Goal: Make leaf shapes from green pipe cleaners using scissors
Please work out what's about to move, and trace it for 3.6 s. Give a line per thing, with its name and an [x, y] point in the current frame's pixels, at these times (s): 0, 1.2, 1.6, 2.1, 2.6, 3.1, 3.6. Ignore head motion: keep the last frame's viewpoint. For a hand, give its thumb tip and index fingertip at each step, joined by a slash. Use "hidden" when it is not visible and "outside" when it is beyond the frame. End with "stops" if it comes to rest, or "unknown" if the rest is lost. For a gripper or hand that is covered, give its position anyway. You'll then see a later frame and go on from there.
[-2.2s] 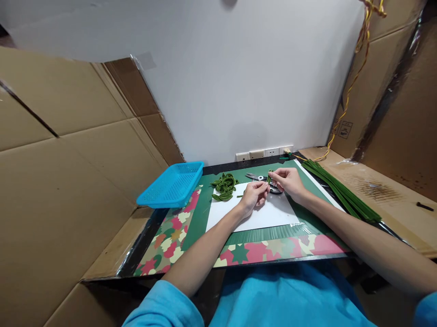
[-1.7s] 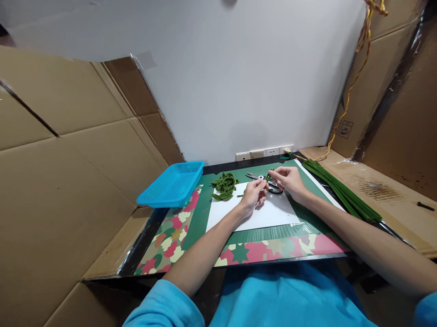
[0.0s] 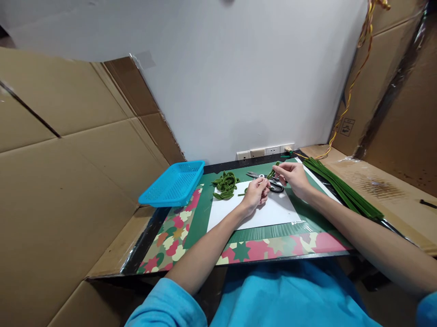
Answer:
left hand: [272, 178]/[269, 186] [270, 182]/[269, 197] [270, 184]/[270, 198] [273, 185]/[270, 198] [273, 182]/[274, 186] stops
right hand: [272, 165]/[276, 174] [268, 170]/[273, 180] stops

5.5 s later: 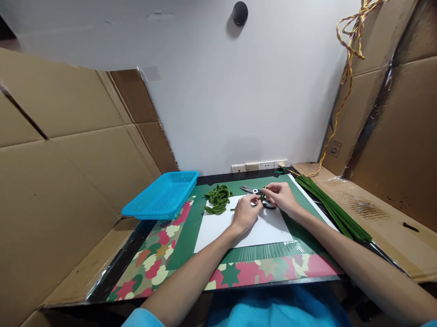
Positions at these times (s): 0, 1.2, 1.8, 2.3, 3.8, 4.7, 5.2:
black-handled scissors: [257, 192] [257, 192] [257, 192] [257, 192] [261, 195] [264, 193] [266, 182]
folded green pipe cleaner: [262, 196] [264, 190] [258, 195] [261, 188] [250, 193] stops
left hand: [260, 202]/[264, 202] [263, 193]/[263, 202] [257, 190]/[256, 195] [262, 191]/[259, 196] [256, 190]/[254, 194] [259, 192]/[257, 194] [256, 192]/[256, 193]

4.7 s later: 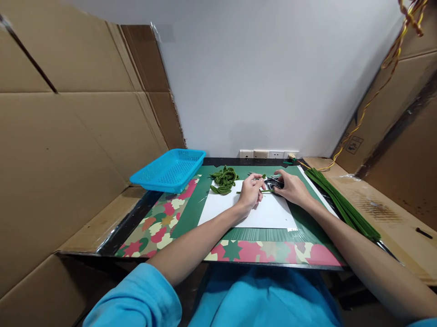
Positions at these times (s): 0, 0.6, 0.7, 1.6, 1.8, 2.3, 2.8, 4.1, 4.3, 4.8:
black-handled scissors: [268, 180] [273, 169] [273, 167] [276, 170] [275, 171] stops
folded green pipe cleaner: [259, 176] [257, 177] [257, 177] [247, 174] [247, 177] [247, 179] [253, 180] [259, 187] stops
left hand: [266, 177]/[263, 179] [262, 177]/[261, 178] [262, 177]/[260, 179] [249, 164]/[253, 171] [249, 165]/[254, 171] [250, 168]/[254, 170] [257, 172]/[260, 175] [267, 172]/[263, 175] stops
right hand: [276, 187]/[274, 175] [284, 177]/[281, 161] [284, 177]/[281, 160] [278, 176]/[278, 164] [277, 177]/[276, 166] [277, 178]/[275, 167] [276, 179]/[274, 167] [284, 182]/[274, 168] [284, 180]/[275, 169] [285, 175]/[278, 167]

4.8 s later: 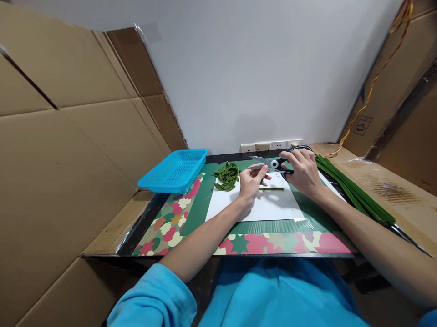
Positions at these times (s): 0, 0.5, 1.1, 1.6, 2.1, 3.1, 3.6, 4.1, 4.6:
black-handled scissors: [276, 164] [292, 155] [291, 158] [296, 160] [297, 160] hidden hidden [297, 160] [298, 158]
folded green pipe cleaner: [263, 179] [289, 165] [295, 174] [301, 179] [304, 180] [305, 181] [307, 181] [304, 180] [304, 178]
left hand: [271, 165]/[266, 167] [271, 163]/[278, 171] [303, 164]/[307, 177] [307, 167]/[308, 180] [308, 165]/[315, 179] [311, 168]/[312, 185] [310, 167]/[313, 185] [313, 165]/[311, 184] [307, 164]/[309, 182]
right hand: [287, 165]/[279, 158] [282, 163]/[286, 149] [283, 166]/[281, 156] [285, 167]/[286, 153] [278, 166]/[289, 154] unknown

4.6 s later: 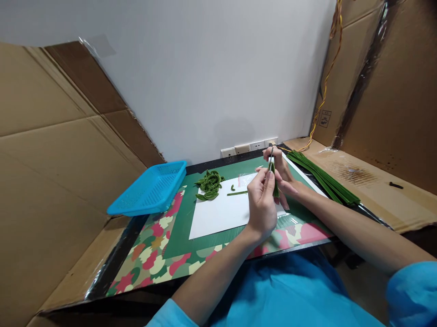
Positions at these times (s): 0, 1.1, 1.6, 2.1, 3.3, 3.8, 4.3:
black-handled scissors: [272, 160] hidden [283, 162] [282, 160] stops
folded green pipe cleaner: [274, 181] [276, 172] [282, 172] [281, 171] stops
left hand: [275, 168]/[281, 184] [277, 172]/[283, 190] [285, 170]/[292, 191] [283, 169]/[291, 189] [280, 169]/[289, 190] stops

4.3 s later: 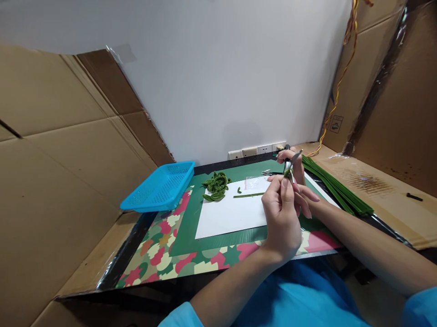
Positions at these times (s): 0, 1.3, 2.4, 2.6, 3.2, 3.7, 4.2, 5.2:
black-handled scissors: [288, 164] [281, 150] [266, 171] stops
folded green pipe cleaner: [288, 176] [256, 177] [230, 179] [229, 173] [229, 174] stops
left hand: [289, 174]/[298, 194] [266, 171]/[261, 188] [235, 170]/[239, 176] [236, 171]/[237, 175] [237, 173]/[235, 174] stops
right hand: [273, 173]/[279, 158] [272, 157]/[279, 148] [269, 176]/[266, 170] [272, 176]/[266, 170] [281, 178]/[268, 170] stops

